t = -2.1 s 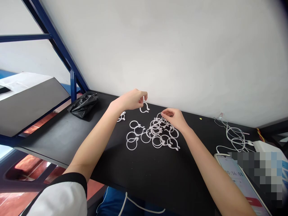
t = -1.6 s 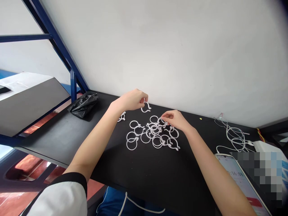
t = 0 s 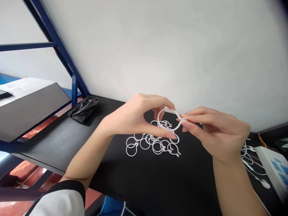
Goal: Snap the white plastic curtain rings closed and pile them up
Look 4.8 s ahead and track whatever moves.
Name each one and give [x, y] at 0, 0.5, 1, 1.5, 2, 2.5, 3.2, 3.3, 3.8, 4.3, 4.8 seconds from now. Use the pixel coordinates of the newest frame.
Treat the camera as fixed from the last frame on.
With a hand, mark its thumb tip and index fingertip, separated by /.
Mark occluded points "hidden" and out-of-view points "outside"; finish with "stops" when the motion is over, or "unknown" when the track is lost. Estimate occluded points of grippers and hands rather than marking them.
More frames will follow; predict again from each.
white plastic curtain ring: [169, 119] [170, 119] [170, 124] [170, 125] [169, 126] [169, 126] [169, 127] [169, 127] [169, 127] [169, 127] [160, 118]
left hand: [176, 141]/[174, 118] [175, 133]/[178, 115] [185, 139]/[177, 120] [182, 135]/[176, 121] [182, 135]/[176, 122] [183, 134]/[175, 123] [183, 136]/[176, 123] [182, 135]/[176, 124] [182, 139]/[176, 124] [185, 142]/[177, 123] [162, 123]/[164, 112]
right hand: [181, 123]/[182, 121] [183, 126]/[187, 123] [186, 127]/[189, 125] [191, 126]/[188, 129] [191, 126]/[188, 133] [191, 126]/[188, 134] [191, 125]/[186, 136] [191, 125]/[185, 136] [192, 127]/[186, 134] [186, 128]/[183, 134] [175, 124]/[173, 127]

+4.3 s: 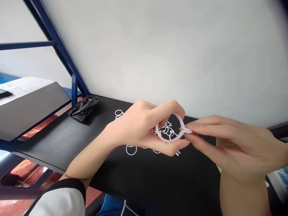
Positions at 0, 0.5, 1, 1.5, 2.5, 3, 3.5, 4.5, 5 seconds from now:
white plastic curtain ring: [170, 127] [161, 118] [117, 113] hidden hidden hidden hidden hidden hidden
white plastic curtain ring: hidden hidden [134, 129] [134, 129] [155, 120] [170, 131] [182, 129] [174, 128] [175, 128]
left hand: [186, 142]/[178, 123] [163, 122]/[165, 112] [123, 113]/[120, 111] [126, 116]/[126, 111] [156, 118]/[159, 119] [170, 121]/[176, 126] [188, 145]/[197, 124] [179, 139]/[182, 124] [185, 142]/[184, 126]
right hand: [187, 128]/[184, 134] [176, 124]/[174, 127] [163, 121]/[162, 119] [165, 120]/[164, 118] [162, 129]/[159, 120] [176, 135]/[175, 126] [189, 132]/[201, 125] [188, 131]/[197, 127] [192, 130]/[199, 128]

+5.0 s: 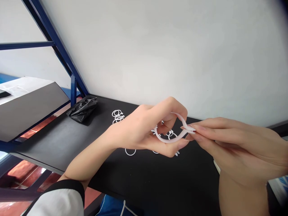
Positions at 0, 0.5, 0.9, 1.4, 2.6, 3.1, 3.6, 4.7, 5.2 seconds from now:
white plastic curtain ring: [171, 128] [171, 128] [171, 127] [171, 127] [172, 129] [173, 127] [173, 126] [123, 113] [129, 118]
left hand: [182, 141]/[180, 126] [187, 145]/[181, 127] [186, 143]/[180, 126] [190, 148]/[180, 126] [188, 153]/[183, 127] [186, 147]/[184, 125] [182, 145]/[181, 122] [128, 116]/[126, 113] [129, 121]/[128, 116]
right hand: [189, 130]/[194, 128] [192, 128]/[192, 133] [191, 128]/[193, 132] [191, 130]/[194, 134] [188, 128]/[189, 135] [189, 129]/[189, 133] [192, 125]/[189, 129] [175, 125]/[173, 124] [174, 125]/[172, 124]

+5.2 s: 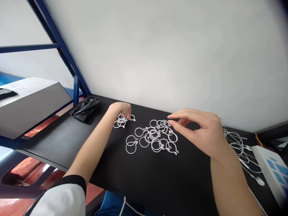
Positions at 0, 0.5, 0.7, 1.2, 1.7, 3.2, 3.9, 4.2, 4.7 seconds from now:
white plastic curtain ring: [139, 132] [139, 132] [137, 131] [160, 124] [165, 123] [164, 114] [161, 113] [159, 113] [163, 112]
left hand: [130, 120]/[129, 115] [141, 132]/[144, 128] [142, 131]/[143, 128] [164, 120]/[168, 120] [167, 120]/[168, 118] [169, 120]/[173, 118] [169, 120]/[172, 118] [172, 123]/[174, 118] [170, 128]/[176, 103]
right hand: [172, 122]/[171, 121] [169, 122]/[167, 122] [170, 122]/[168, 122] [167, 122]/[166, 120] [172, 121]/[170, 121] [172, 120]/[172, 117] [173, 121]/[172, 118] [172, 123]/[173, 119] [177, 119]/[179, 116]

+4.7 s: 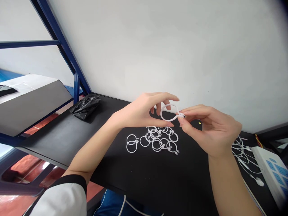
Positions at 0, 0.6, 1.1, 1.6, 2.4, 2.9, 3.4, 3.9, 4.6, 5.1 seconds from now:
white plastic curtain ring: [170, 112] [168, 111] [169, 113] [168, 113] [169, 111] [169, 111] [167, 111] [164, 120] [156, 122] [132, 114]
left hand: [172, 128]/[180, 103] [174, 128]/[176, 109] [176, 131]/[176, 110] [175, 130]/[176, 108] [177, 130]/[178, 106] [176, 130]/[178, 107] [168, 117]/[175, 106] [167, 129]/[170, 124] [156, 129]/[159, 122] [131, 118]/[136, 112]
right hand: [180, 120]/[182, 116] [181, 119]/[184, 118] [183, 121]/[185, 119] [185, 121]/[186, 118] [186, 120]/[190, 117] [186, 120]/[188, 120] [177, 119]/[176, 121] [170, 124]/[167, 124] [163, 129]/[165, 131] [161, 127]/[161, 126]

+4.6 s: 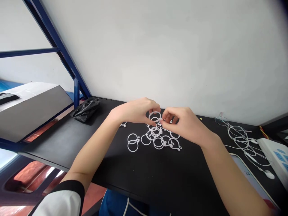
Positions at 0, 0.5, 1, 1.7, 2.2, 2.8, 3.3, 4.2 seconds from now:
white plastic curtain ring: [155, 117] [132, 113] [131, 116] hidden hidden hidden hidden hidden
pair of white curtain rings: [133, 143] [133, 143] [133, 143] [132, 144] [143, 133] [154, 121] [155, 120] hidden
white plastic curtain ring: hidden hidden hidden hidden hidden hidden [163, 121] [166, 112]
left hand: [155, 123]/[158, 117] [131, 117]/[135, 110] [128, 122]/[130, 112] [137, 118]/[135, 110] [142, 117]/[141, 109] [144, 116]/[142, 109] [145, 116]/[142, 109] [156, 112]/[156, 115]
right hand: [163, 122]/[165, 124] [160, 121]/[160, 121] [160, 122]/[159, 121] [135, 153]/[133, 146] [144, 137]/[146, 138] [156, 123]/[160, 128] [156, 127]/[169, 122] [164, 117]/[173, 118]

